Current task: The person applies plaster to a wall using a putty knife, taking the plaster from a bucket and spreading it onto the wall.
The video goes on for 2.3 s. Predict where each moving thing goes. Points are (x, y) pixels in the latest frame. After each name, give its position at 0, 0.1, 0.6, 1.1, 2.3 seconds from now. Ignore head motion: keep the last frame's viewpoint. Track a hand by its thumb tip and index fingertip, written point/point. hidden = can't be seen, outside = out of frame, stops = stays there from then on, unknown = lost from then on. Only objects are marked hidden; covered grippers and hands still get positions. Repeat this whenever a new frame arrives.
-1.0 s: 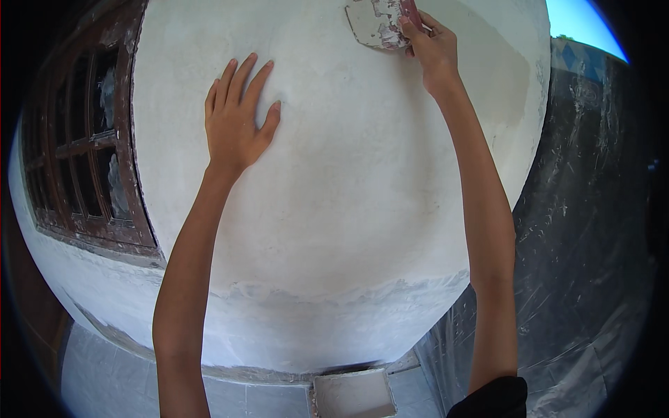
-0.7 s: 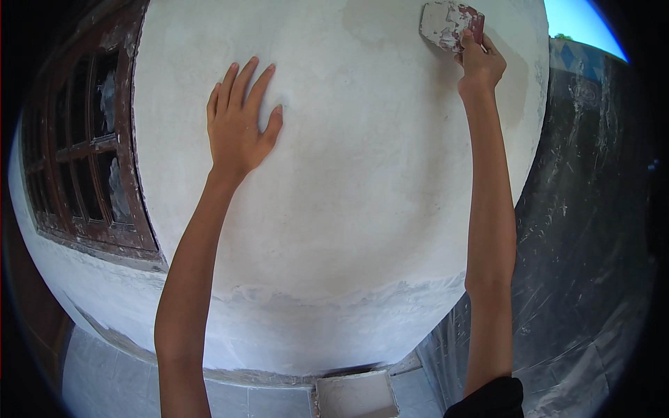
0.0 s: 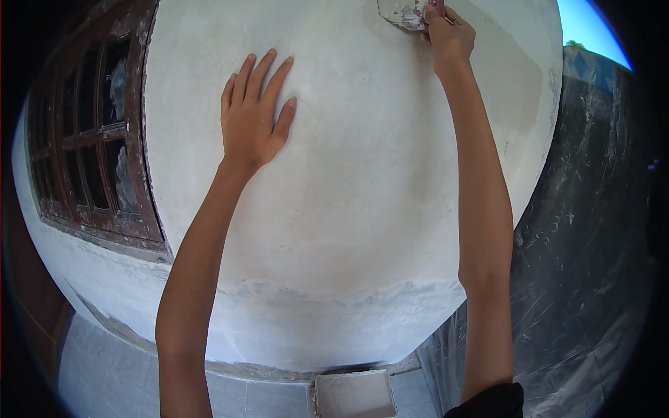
red-handled putty knife: (411, 10) (443, 15) (469, 25) (477, 35) (414, 19)
right hand: (429, 9)/(433, 9) (453, 18)/(459, 20) (477, 29)/(486, 31) (477, 38)/(486, 38) (426, 4)/(431, 0)

